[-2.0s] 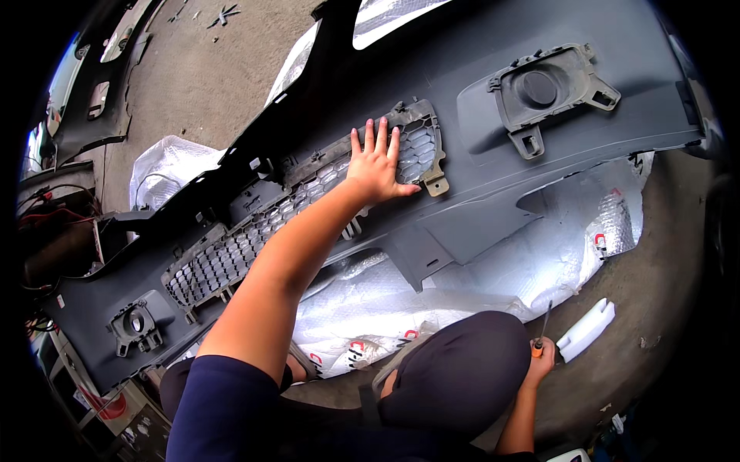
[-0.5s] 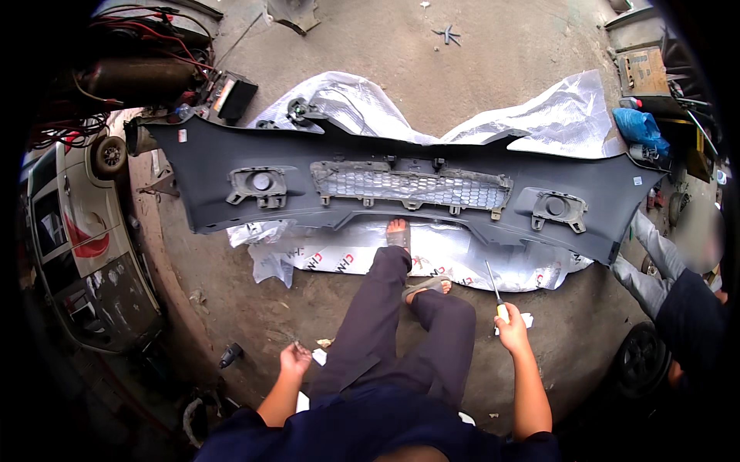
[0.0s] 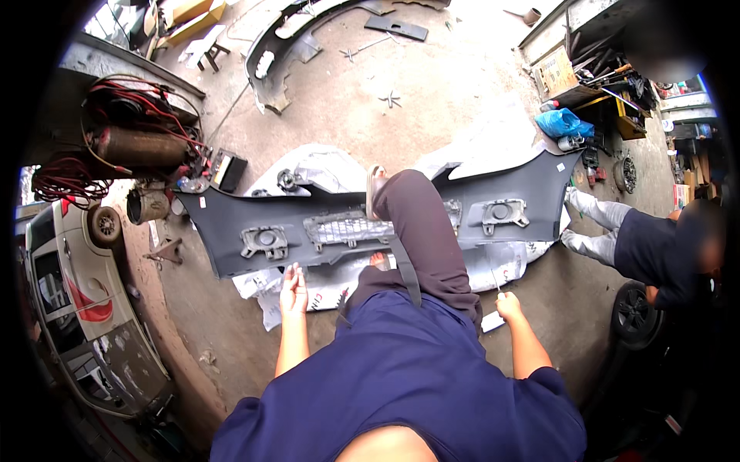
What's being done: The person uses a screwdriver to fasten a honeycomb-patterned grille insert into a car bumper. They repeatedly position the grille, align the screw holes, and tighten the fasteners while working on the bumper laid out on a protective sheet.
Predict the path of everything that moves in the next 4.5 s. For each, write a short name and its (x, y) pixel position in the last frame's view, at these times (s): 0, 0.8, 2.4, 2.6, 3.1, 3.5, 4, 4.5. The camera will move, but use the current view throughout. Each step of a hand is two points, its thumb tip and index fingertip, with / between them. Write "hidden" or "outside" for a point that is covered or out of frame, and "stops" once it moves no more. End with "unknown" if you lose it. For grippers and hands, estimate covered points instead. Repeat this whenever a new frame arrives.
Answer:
orange-handled screwdriver: (499, 291) (491, 191) (395, 220) (394, 220) (396, 222) (436, 226) (458, 217) (468, 224)
left hand: (294, 276)/(291, 266) (496, 50)/(496, 56) (412, 215)/(418, 218) (410, 216)/(416, 220) (423, 221)/(429, 220) (480, 218)/(487, 215) (471, 221)/(480, 217) (468, 220)/(476, 215)
right hand: (498, 298)/(502, 293) (484, 187)/(474, 188) (401, 219)/(399, 220) (401, 219)/(400, 220) (402, 218)/(402, 220) (439, 220)/(431, 219) (455, 213)/(454, 215) (461, 223)/(459, 223)

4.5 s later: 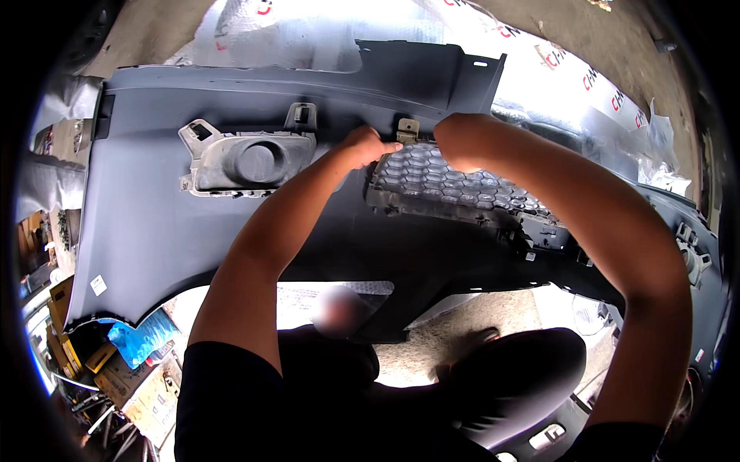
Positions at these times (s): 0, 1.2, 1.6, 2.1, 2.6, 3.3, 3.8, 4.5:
orange-handled screwdriver: (437, 142) (468, 151) (462, 142) (477, 167) (474, 151) (501, 168) (515, 201) (513, 195)
small metal screw: hidden hidden hidden hidden hidden hidden (474, 100) (484, 78)
left hand: (402, 147)/(372, 155) (403, 144)/(376, 154) (402, 141)/(377, 150) (403, 141)/(378, 152) (399, 136)/(379, 144) (414, 115)/(415, 118) (468, 90)/(481, 102) (481, 65)/(499, 79)
right hand: (471, 154)/(473, 156) (489, 171)/(481, 164) (480, 159)/(480, 159) (494, 194)/(485, 183) (483, 195)/(480, 191) (516, 197)/(510, 180) (515, 243)/(519, 212) (512, 236)/(514, 204)

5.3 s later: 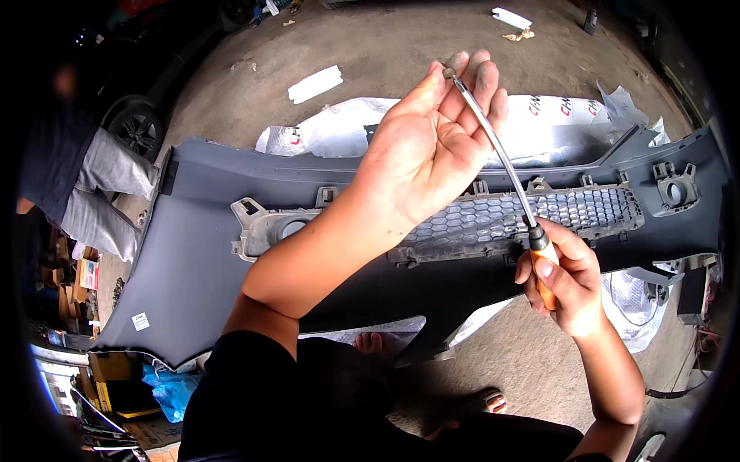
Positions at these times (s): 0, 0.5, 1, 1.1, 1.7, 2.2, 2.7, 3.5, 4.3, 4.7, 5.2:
orange-handled screwdriver: (523, 202) (534, 197) (534, 180) (545, 177) (507, 173) (532, 194) (561, 198) (584, 204) (573, 198) (596, 246) (583, 226)
small metal screw: (447, 73) (465, 68) (446, 92) (447, 97) (454, 97) (474, 101) (487, 105) (493, 83) (427, 24) (454, 72) (457, 78)
left hand: (431, 64)/(459, 57) (440, 60)/(471, 59) (435, 88)/(449, 89) (437, 91)/(451, 92) (440, 92)/(456, 91) (461, 95)/(476, 93) (476, 98)/(494, 100) (479, 86)/(499, 86) (401, 14)/(433, 12) (430, 65)/(488, 42) (417, 61)/(485, 51)
right hand: (541, 262)/(532, 215) (549, 265)/(541, 218) (551, 234)/(579, 183) (573, 220)/(605, 171) (524, 230)/(533, 208) (533, 262)/(541, 241) (562, 260)/(581, 225) (553, 287)/(566, 261) (616, 251)/(570, 226) (637, 316)/(613, 270) (630, 307)/(602, 264)

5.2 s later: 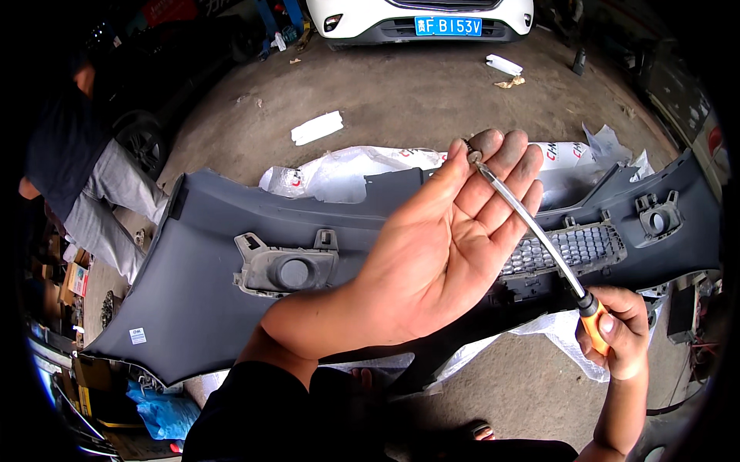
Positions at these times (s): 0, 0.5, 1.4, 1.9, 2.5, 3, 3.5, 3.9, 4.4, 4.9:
orange-handled screwdriver: (562, 263) (549, 267) (432, 307) (428, 306) (433, 297) (479, 317) (564, 358) (574, 384) (558, 389) (519, 421)
small metal screw: (473, 156) (477, 155) (430, 249) (422, 263) (426, 259) hidden hidden hidden hidden hidden
left hand: (446, 141)/(494, 135) (458, 146)/(487, 150) (416, 253)/(426, 257) (418, 260)/(428, 263) (423, 259)/(431, 264) (421, 258)/(427, 255) (418, 249)/(416, 249) (414, 244)/(414, 244) (412, 221)/(415, 217) (459, 219)/(462, 222)
right hand: (607, 321)/(580, 292) (593, 301)/(561, 288) (433, 312)/(431, 317) (427, 322)/(431, 317) (432, 312)/(437, 308) (484, 337)/(487, 329) (562, 368)/(561, 367) (570, 393)/(570, 391) (551, 404)/(556, 401) (505, 444)/(517, 438)

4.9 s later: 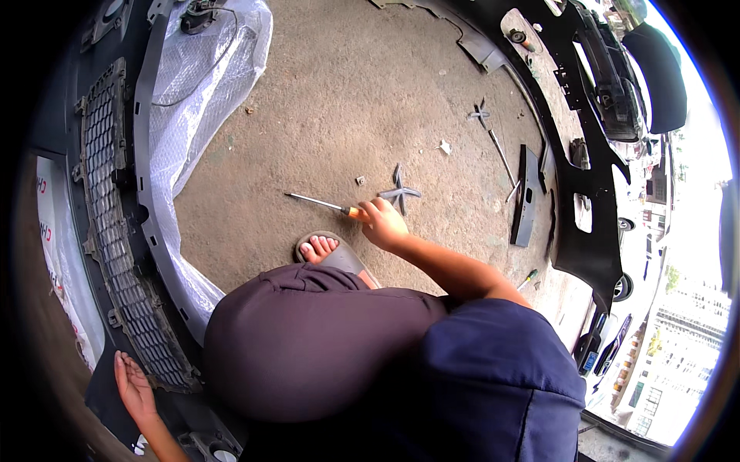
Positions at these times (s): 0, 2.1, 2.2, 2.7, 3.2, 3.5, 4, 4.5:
orange-handled screwdriver: (335, 208) (193, 397) (196, 398) (193, 382) (184, 387) (185, 388) (180, 394) (174, 394)
small metal clip: (360, 181) hidden hidden hidden hidden hidden hidden (182, 325)
left hand: (118, 360)/(118, 348) (169, 387)/(167, 380) (172, 387)/(170, 380) (167, 368)/(164, 361) (168, 367)/(165, 360) (170, 366)/(167, 358) (170, 379)/(170, 369) (162, 375)/(167, 374)
right hand: (367, 224)/(361, 209) (205, 398)/(214, 393) (207, 398)/(216, 393) (206, 386)/(213, 377) (194, 389)/(200, 378) (194, 389)/(199, 378) (191, 393)/(195, 384) (178, 393)/(185, 380)

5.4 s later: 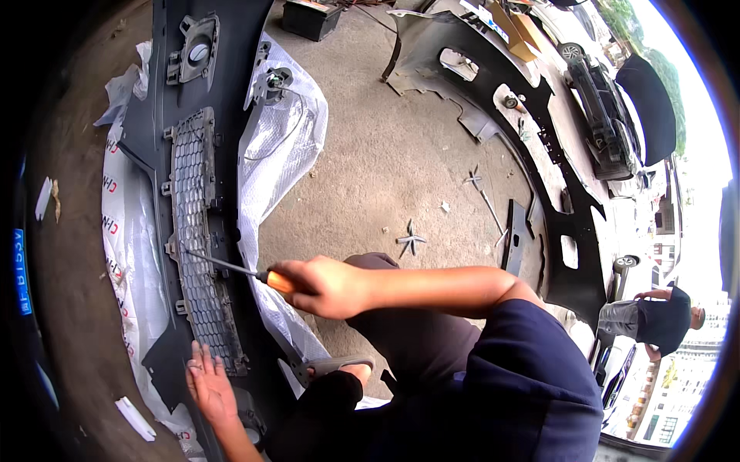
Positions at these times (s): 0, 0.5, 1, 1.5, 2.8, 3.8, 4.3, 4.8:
orange-handled screwdriver: (254, 275) outside (397, 224) (408, 129) (499, 16) hidden hidden hidden
test light probe with green wire and red clamp: hidden hidden hidden hidden hidden (578, 250) (545, 274) (570, 263)
left hand: (198, 372)/(199, 360) (204, 437)/(224, 400) (188, 331)/(200, 330) (406, 74)/(402, 75) (482, 4)/(471, 5) (578, 131)/(575, 124) (585, 139)/(583, 129) (599, 133)/(597, 127)
right hand: (298, 308)/(282, 283) (638, 412)/(620, 372) (529, 395)/(526, 397) (585, 306)/(577, 308) (597, 188)/(591, 189) (588, 244)/(585, 247) (549, 270)/(547, 271) (577, 259)/(576, 258)

